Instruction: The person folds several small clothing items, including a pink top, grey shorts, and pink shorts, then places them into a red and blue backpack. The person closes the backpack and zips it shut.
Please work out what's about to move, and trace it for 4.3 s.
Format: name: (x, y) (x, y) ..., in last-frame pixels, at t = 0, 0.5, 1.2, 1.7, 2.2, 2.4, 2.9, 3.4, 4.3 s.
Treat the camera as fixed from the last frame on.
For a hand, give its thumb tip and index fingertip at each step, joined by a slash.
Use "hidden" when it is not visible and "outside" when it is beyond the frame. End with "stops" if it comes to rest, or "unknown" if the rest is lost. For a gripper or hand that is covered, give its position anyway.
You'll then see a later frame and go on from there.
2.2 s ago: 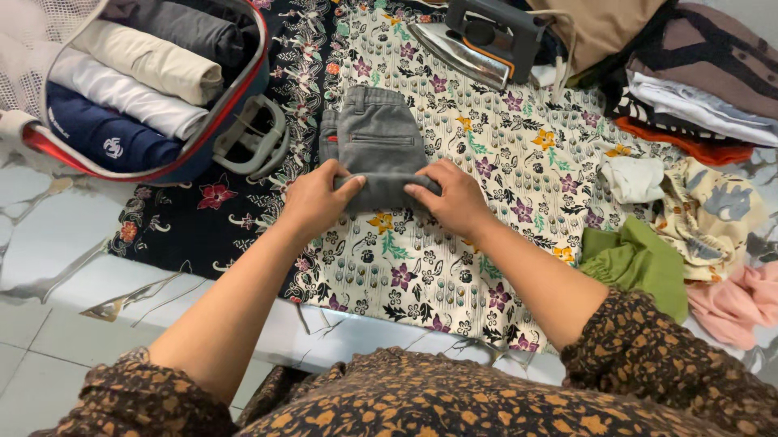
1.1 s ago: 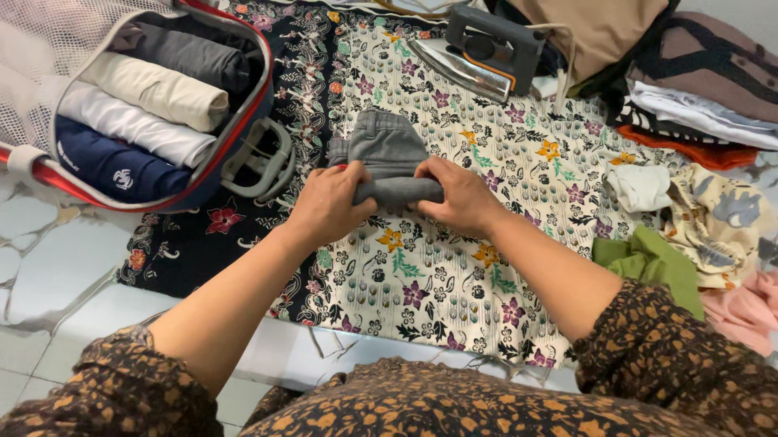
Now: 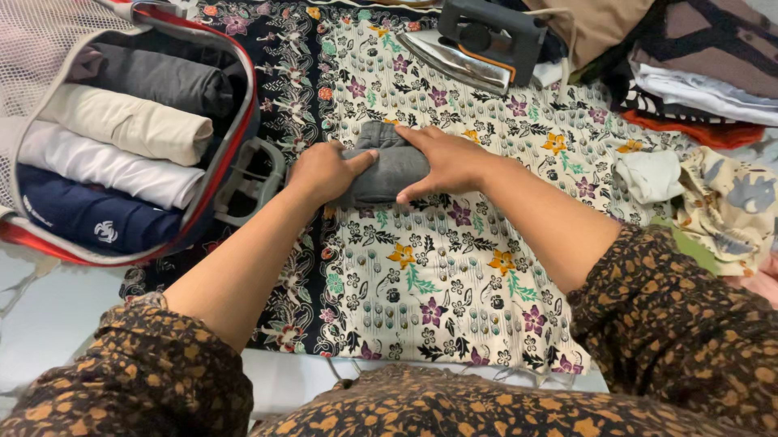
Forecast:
grey shorts: (384, 170) (390, 186) (355, 205) (295, 58) outside (119, 15) (139, 41) (190, 48) (167, 26)
left hand: (374, 159)/(340, 151) (395, 170)/(373, 162) (342, 171)/(336, 151) (185, 60)/(143, 24) outside outside outside (138, 2)/outside (128, 7)/(125, 10)
right hand: (405, 202)/(400, 128) (415, 224)/(420, 165) (383, 260)/(377, 179) (309, 80)/(336, 36) (200, 50)/outside (183, 69)/outside (140, 61)/(145, 27) (163, 25)/(199, 11) outside

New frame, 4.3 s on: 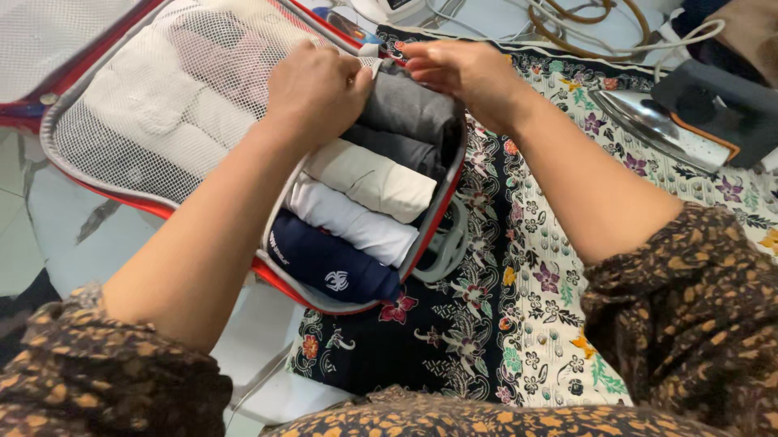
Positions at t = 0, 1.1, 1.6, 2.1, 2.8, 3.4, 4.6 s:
pink shorts: outside outside outside outside outside outside (611, 232)
left hand: (361, 75)/(351, 74) (562, 97)/(570, 91) outside outside outside outside (641, 235)/(655, 239)
right hand: (434, 56)/(411, 48) (579, 194)/(592, 156) outside outside outside outside (745, 255)/(725, 240)

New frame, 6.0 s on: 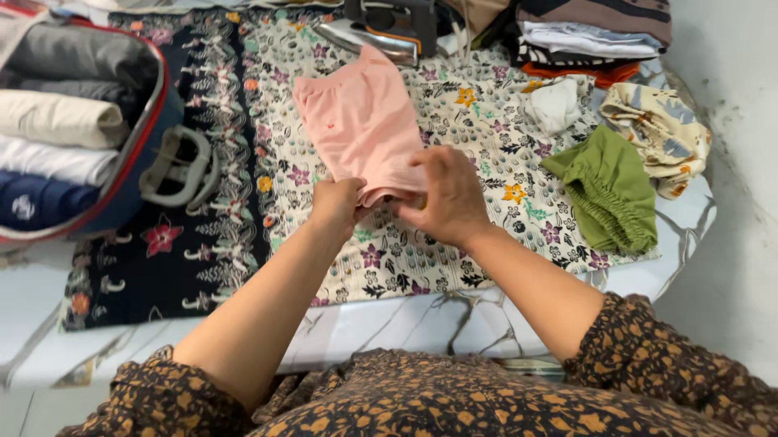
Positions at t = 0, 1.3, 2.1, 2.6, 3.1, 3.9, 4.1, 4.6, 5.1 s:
pink shorts: (362, 131) (360, 167) (368, 156) (371, 163) (372, 156) (373, 163) (372, 162) (372, 167) (368, 168)
left hand: (363, 179)/(361, 177) (334, 222)/(323, 208) (342, 224)/(335, 221) (338, 206)/(328, 202) (359, 224)/(349, 205) (339, 197)/(340, 190) (347, 208)/(338, 184) (333, 183)/(323, 176) (344, 211)/(335, 183)
right hand: (402, 201)/(420, 158) (407, 208)/(406, 205) (420, 190)/(425, 188) (416, 186)/(419, 181) (410, 210)/(404, 184) (409, 190)/(403, 181) (409, 202)/(408, 181) (413, 172)/(413, 161) (402, 199)/(397, 172)

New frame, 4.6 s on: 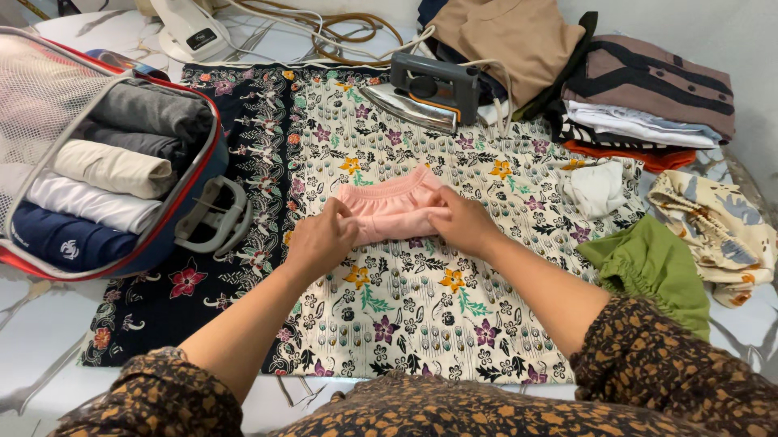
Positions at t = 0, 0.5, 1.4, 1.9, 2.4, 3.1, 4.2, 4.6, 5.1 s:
pink shorts: (391, 211) (387, 212) (383, 228) (370, 270) (188, 151) (141, 133) (129, 141) (171, 154) (171, 154)
red and blue cartoon car suitcase: (63, 155) (63, 155) (63, 155) (63, 155) (63, 155) (63, 155) (63, 155) (103, 172) (106, 178)
left hand: (352, 223)/(343, 214) (359, 251)/(354, 222) (368, 220)/(343, 226) (325, 256)/(322, 253) (105, 123)/(62, 118) (48, 94)/(48, 98) (50, 148)/(59, 144) outside outside
right hand: (432, 219)/(433, 208) (418, 245)/(415, 218) (406, 224)/(408, 208) (361, 259)/(362, 267) (183, 141)/(192, 148) (118, 121)/(115, 119) (113, 116)/(118, 108) (228, 93)/(247, 107) (264, 137)/(274, 145)

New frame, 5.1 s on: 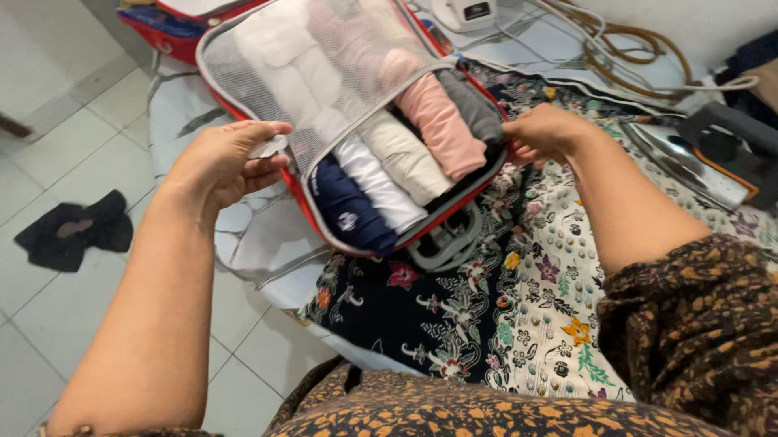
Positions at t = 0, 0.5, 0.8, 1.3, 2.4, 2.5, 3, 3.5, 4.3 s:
red and blue cartoon car suitcase: (355, 121) (351, 128) (351, 128) (351, 128) (351, 128) (351, 128) (351, 128) (331, 121) (356, 145)
left hand: (275, 127)/(283, 133) (323, 132)/(326, 137) (330, 136)/(334, 139) (330, 127)/(332, 130) (238, 99)/(234, 97) (223, 103)/(217, 100) (157, 23)/(130, 13) outside (206, 18)/outside
right hand: (502, 130)/(507, 141) (457, 82)/(455, 92) (467, 59)/(462, 57) (425, 54)/(418, 40) (453, 54)/(454, 53) (451, 55)/(450, 53) (408, 37)/(408, 22) (400, 21)/(396, 11) (596, 37)/(463, 47)

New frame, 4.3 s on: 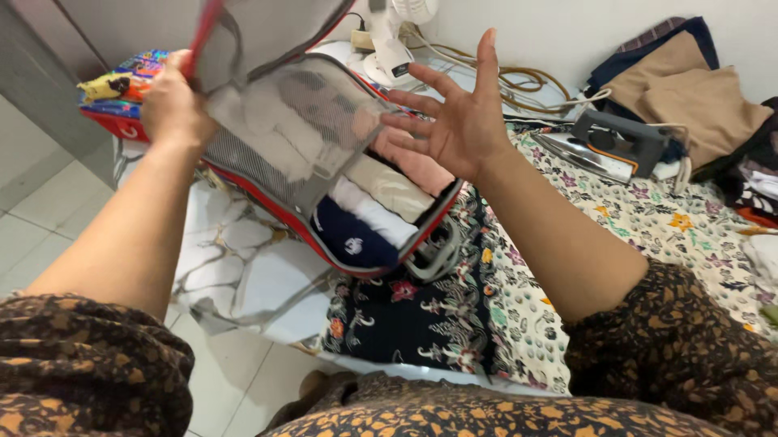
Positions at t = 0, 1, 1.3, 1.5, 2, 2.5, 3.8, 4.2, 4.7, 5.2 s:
red and blue cartoon car suitcase: (334, 164) (332, 147) (326, 146) (328, 154) (329, 149) (330, 140) (329, 141) (333, 139) (336, 148) (313, 157)
left hand: (195, 79)/(189, 59) (291, 205)/(288, 193) (289, 203)/(287, 208) (286, 205)/(273, 207) (263, 214)/(271, 208) (268, 224)/(280, 216) (275, 215)/(284, 201) (275, 219)/(282, 195) (267, 211)/(285, 209) (314, 194)/(291, 213)
right hand: (493, 40)/(409, 68) (440, 158)/(439, 162) (359, 174)/(366, 169) (296, 256)/(317, 261) (282, 244)/(297, 232) (298, 165)/(297, 167) (279, 196)/(279, 189) (284, 200)/(283, 194) (336, 227)/(330, 214) (468, 221)/(460, 230)

